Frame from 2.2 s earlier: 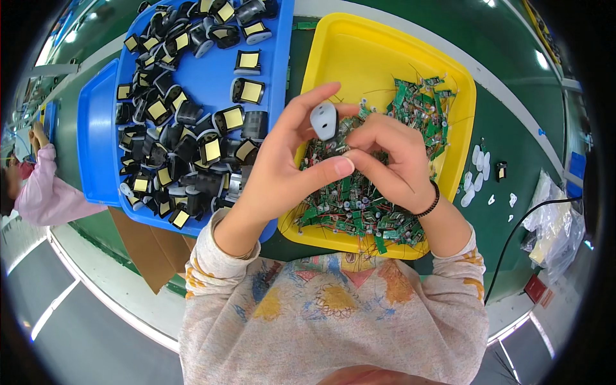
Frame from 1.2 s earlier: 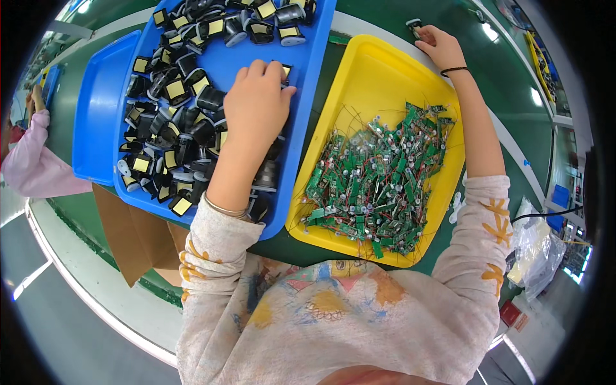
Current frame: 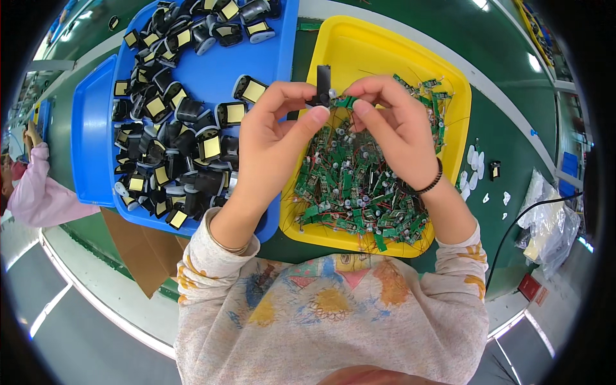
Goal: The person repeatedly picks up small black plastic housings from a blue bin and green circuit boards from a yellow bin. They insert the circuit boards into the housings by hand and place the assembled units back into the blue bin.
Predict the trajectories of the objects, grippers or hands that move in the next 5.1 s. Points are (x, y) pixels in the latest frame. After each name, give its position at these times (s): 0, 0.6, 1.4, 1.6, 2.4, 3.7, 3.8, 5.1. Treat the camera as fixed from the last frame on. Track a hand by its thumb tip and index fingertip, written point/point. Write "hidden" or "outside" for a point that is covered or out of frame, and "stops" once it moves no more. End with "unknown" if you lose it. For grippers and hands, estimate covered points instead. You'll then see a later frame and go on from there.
black plastic housing with grey cap: (322, 87) (336, 92) (354, 101) (357, 103) (355, 122) (351, 112) (351, 113) (363, 110)
green circuit board with wires: (345, 101) (371, 115) (375, 138) (376, 142) (371, 156) (363, 123) (364, 124) (347, 132)
left hand: (324, 114)/(317, 94) (333, 124)/(327, 98) (343, 131)/(340, 108) (343, 132)/(342, 111) (336, 141)/(341, 125) (341, 134)/(326, 94) (343, 135)/(327, 95) (340, 139)/(334, 99)
right hand: (360, 109)/(353, 94) (361, 126)/(358, 124) (356, 131)/(368, 135) (356, 135)/(369, 139) (352, 155)/(355, 144) (367, 129)/(366, 115) (367, 129)/(366, 115) (351, 145)/(361, 138)

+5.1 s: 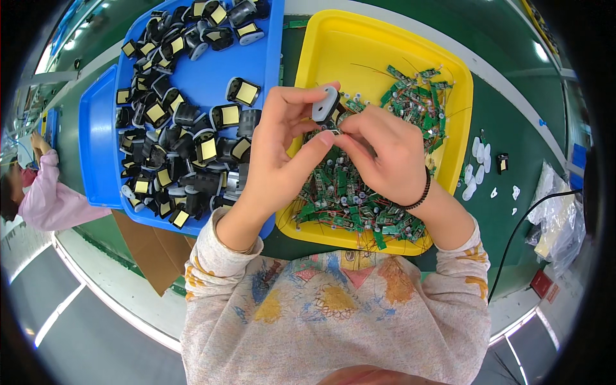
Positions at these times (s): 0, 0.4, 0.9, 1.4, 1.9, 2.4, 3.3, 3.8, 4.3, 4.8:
black plastic housing with grey cap: (328, 107) (308, 112) outside outside outside outside outside hidden hidden hidden
black plastic housing with grey cap: (244, 92) (244, 92) (244, 92) (251, 82) (289, 92) (298, 97) (333, 105) (352, 112) (337, 110) (335, 113)
green circuit board with wires: hidden hidden hidden hidden (391, 77) (400, 96) (349, 129) (388, 119) (376, 143) (367, 147)
left hand: (328, 136)/(319, 96) (321, 132)/(321, 101) (253, 103)/(237, 86) (258, 104)/(247, 93) (290, 117)/(278, 102) (302, 118)/(294, 103) (327, 135)/(327, 108) (345, 142)/(344, 117) (337, 142)/(334, 116) (332, 139)/(332, 118)
right hand: (342, 142)/(351, 134) (341, 143)/(349, 137) (375, 16)/(380, 16) (391, 82)/(394, 59) (393, 85)/(392, 74) (384, 102)/(388, 90) (354, 145)/(352, 119) (380, 129)/(392, 99) (361, 144)/(376, 132) (355, 150)/(371, 139)

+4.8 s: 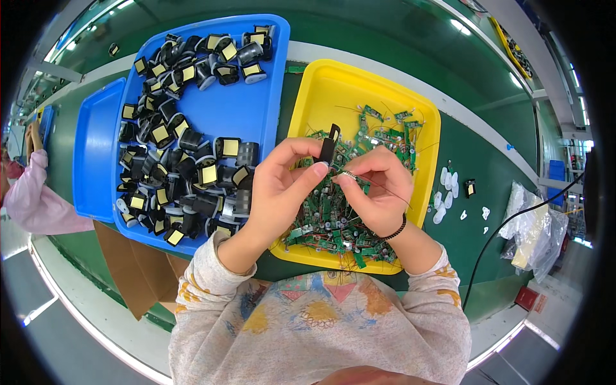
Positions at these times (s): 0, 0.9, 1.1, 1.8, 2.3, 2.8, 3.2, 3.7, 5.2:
black plastic housing with grey cap: (329, 147) (331, 147) (327, 151) (309, 162) (300, 157) (302, 154) (299, 153) (314, 162) (323, 159)
green circuit board with wires: (350, 176) hidden hidden hidden hidden hidden hidden hidden (343, 161)
left hand: (323, 169)/(324, 152) (329, 167)/(325, 155) (331, 174)/(321, 145) (328, 178)/(316, 148) (320, 175)/(312, 140) (312, 165)/(312, 131) (303, 156)/(301, 138) (324, 170)/(313, 154) (324, 169)/(321, 136)
right hand: (341, 179)/(353, 169) (337, 171)/(343, 158) (339, 169)/(341, 161) (335, 171)/(333, 165) (366, 218)/(369, 176) (488, 352)/(474, 360) (487, 351)/(468, 362) (321, 188)/(332, 160) (345, 166)/(348, 158)

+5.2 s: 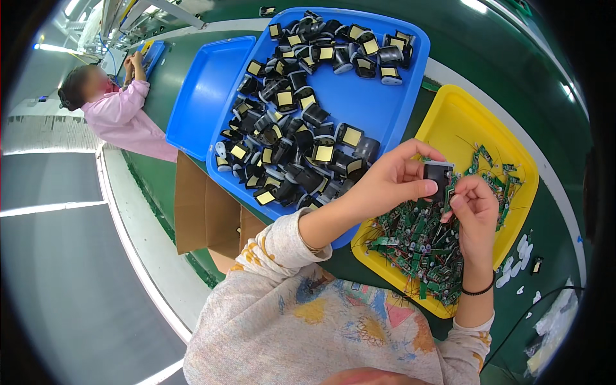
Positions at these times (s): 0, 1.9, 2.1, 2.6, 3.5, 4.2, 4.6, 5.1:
black plastic housing with grey cap: (436, 180) (435, 181) (434, 183) (499, 97) (484, 76) stops
black plastic housing with grey cap: (349, 136) (349, 136) (349, 136) (361, 126) (385, 106) (447, 172) (443, 167) (440, 164)
green circuit board with wires: (450, 190) (433, 199) (431, 201) hidden hidden hidden hidden hidden
green circuit board with wires: hidden hidden hidden hidden hidden (474, 183) (462, 185) (455, 189)
left hand: (434, 190)/(440, 158) (422, 201)/(439, 172) (421, 200)/(438, 175) (355, 132)/(347, 123) (380, 133)/(376, 115) (438, 184)/(440, 177) (434, 194)/(435, 172) (431, 194)/(432, 170)
right hand: (451, 195)/(455, 189) (432, 210)/(439, 208) (432, 211)/(438, 208) (499, 115)/(503, 111) (444, 165)/(444, 156) (491, 181)/(475, 173) (457, 189)/(467, 170) (449, 197)/(458, 184)

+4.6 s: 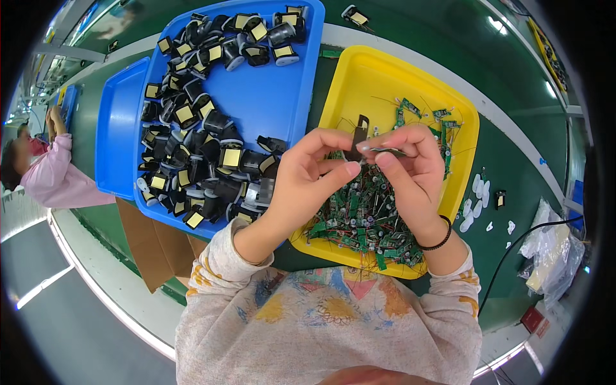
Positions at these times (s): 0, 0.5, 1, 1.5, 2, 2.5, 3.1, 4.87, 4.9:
black plastic housing with grey cap: (359, 138) (354, 136) (352, 134) (355, 142) (356, 152) (350, 145) (345, 147) (347, 163) (348, 163)
green circuit board with wires: (385, 152) (378, 159) (370, 158) (365, 169) (362, 180) (365, 161) (353, 166) (359, 175) (360, 176)
left hand: (356, 169)/(352, 145) (352, 170)/(347, 145) (350, 169)/(344, 144) (347, 167)/(347, 149) (340, 170)/(345, 155) (349, 172)/(345, 144) (342, 167)/(335, 142) (346, 175)/(347, 140) (348, 176)/(349, 141)
right hand: (380, 158)/(387, 134) (374, 168)/(381, 152) (371, 165)/(376, 153) (365, 177)/(372, 166) (352, 185)/(361, 167) (365, 168)/(366, 155) (356, 173)/(356, 164) (365, 186)/(363, 177) (365, 188)/(363, 179)

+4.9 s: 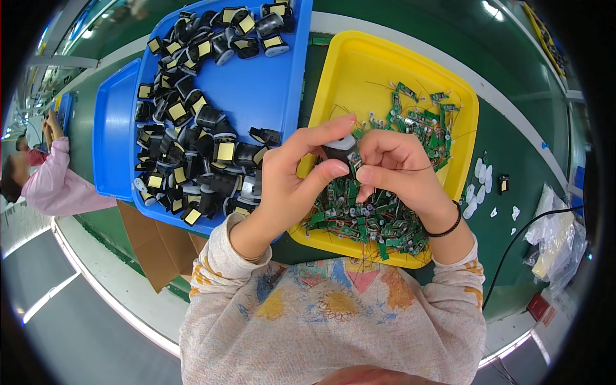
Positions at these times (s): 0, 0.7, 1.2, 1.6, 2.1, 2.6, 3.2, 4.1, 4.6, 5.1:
black plastic housing with grey cap: (341, 149) (339, 151) (335, 149) (333, 145) (338, 149) (339, 137) (341, 148) (343, 133) (345, 141) (336, 150)
left hand: (343, 164)/(341, 128) (343, 166)/(339, 131) (342, 169)/(336, 132) (340, 163)/(332, 125) (342, 168)/(339, 135) (341, 152)/(340, 121) (343, 165)/(339, 133) (340, 160)/(342, 119) (341, 163)/(344, 122) (357, 178)/(350, 123)
right hand: (361, 175)/(358, 166) (361, 170)/(360, 169) (358, 173)/(359, 166) (359, 167)/(357, 163) (363, 175)/(364, 173) (363, 160)/(358, 158) (357, 173)/(359, 166) (351, 167)/(363, 160) (352, 165)/(354, 151) (348, 177)/(350, 166)

